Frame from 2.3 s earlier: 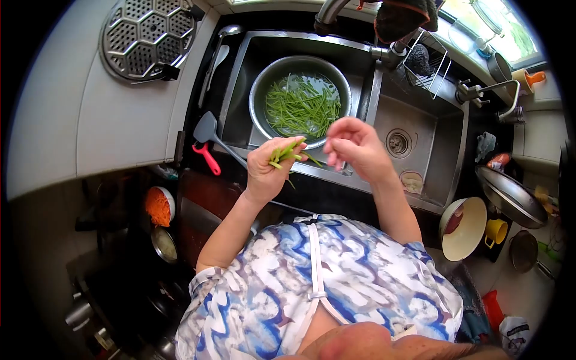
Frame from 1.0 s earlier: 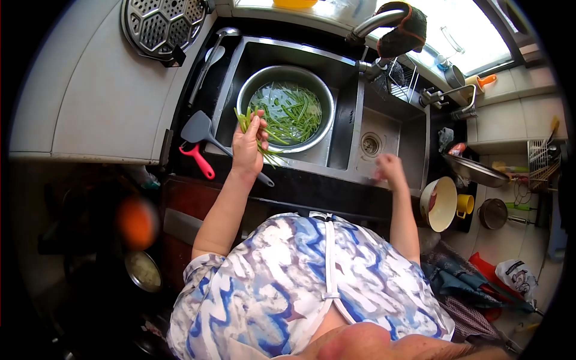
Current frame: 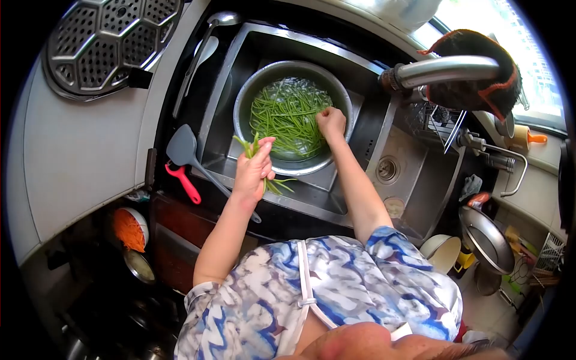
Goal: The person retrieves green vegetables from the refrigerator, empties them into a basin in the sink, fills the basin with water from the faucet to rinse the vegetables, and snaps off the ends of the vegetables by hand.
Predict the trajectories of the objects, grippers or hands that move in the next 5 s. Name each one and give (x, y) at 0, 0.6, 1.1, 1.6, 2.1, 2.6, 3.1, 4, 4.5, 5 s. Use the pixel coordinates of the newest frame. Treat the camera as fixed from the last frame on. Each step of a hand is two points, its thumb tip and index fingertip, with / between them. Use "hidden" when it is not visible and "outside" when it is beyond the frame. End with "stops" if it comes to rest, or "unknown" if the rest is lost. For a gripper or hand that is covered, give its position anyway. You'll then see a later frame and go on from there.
bunch of green vegetable stems: (258, 164) (286, 186) (289, 267) (286, 276) (291, 264) (300, 282) (301, 294) (246, 266) (276, 291) (238, 265)
left hand: (268, 143)/(273, 141) (305, 187)/(308, 177) (297, 252)/(303, 254) (302, 271)/(307, 273) (301, 258)/(312, 256) (300, 267)/(319, 266) (313, 280)/(321, 281) (275, 259)/(277, 254) (286, 279)/(295, 285) (254, 255)/(264, 252)
right hand: (320, 115)/(322, 116) (310, 191)/(306, 184) (318, 263)/(313, 258) (317, 279)/(318, 277) (328, 273)/(321, 266) (326, 285)/(327, 279) (340, 269)/(340, 269) (391, 249)/(386, 249) (309, 292)/(305, 286) (361, 252)/(358, 250)

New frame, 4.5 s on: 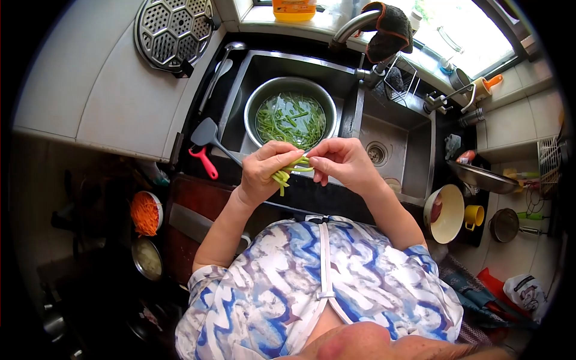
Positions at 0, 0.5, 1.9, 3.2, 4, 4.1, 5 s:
bunch of green vegetable stems: (286, 170) (256, 147) (256, 142) (247, 128) stops
left hand: (294, 164)/(300, 151) (268, 133)/(275, 132) (249, 125)/(253, 125) (247, 113)/(252, 113) (245, 115)/(250, 114) stops
right hand: (313, 161)/(309, 161) (350, 148)/(349, 150) (395, 133)/(391, 135) (297, 114)/(295, 109) (296, 135)/(295, 132) (292, 124)/(290, 122) (293, 124)/(294, 123)

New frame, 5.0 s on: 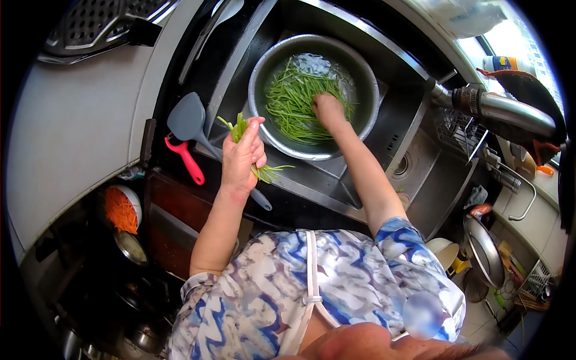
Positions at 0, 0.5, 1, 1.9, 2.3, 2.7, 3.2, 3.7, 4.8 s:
bunch of green vegetable stems: (248, 148) (262, 147) (293, 182) (332, 285) (326, 290) (326, 289) (337, 291) (339, 293) (339, 287)
left hand: (254, 123)/(262, 121) (275, 125)/(282, 124) (316, 179)/(313, 168) (337, 271)/(354, 277) (333, 284)/(353, 287) (344, 283)/(352, 288) (339, 278)/(360, 283) (332, 277)/(358, 285) (333, 270)/(362, 277)
right hand: (316, 104)/(317, 102) (326, 113)/(331, 112) (327, 190)/(332, 184) (367, 283)/(359, 276) (360, 290)/(357, 285) (366, 285)/(365, 284) (367, 291)/(364, 284) (366, 290)/(363, 286) (373, 288)/(368, 278)

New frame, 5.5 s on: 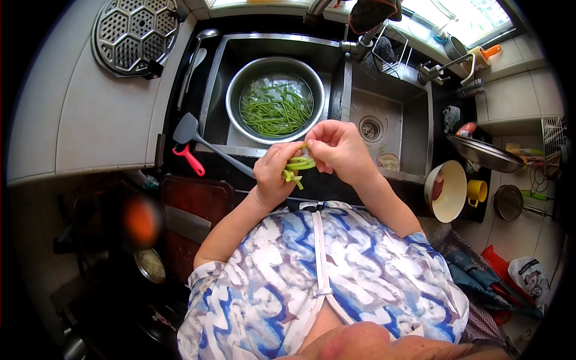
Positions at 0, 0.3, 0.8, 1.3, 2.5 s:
bunch of green vegetable stems: (296, 166) (272, 150) (255, 139) (267, 150) (261, 143)
left hand: (296, 159)/(300, 142) (283, 136)/(286, 128) (264, 121)/(269, 117) (284, 145)/(285, 143) (270, 126)/(277, 129)
right hand: (307, 145)/(308, 146) (319, 133)/(317, 135) (381, 130)/(382, 134) (302, 136)/(297, 138) (324, 133)/(323, 135)

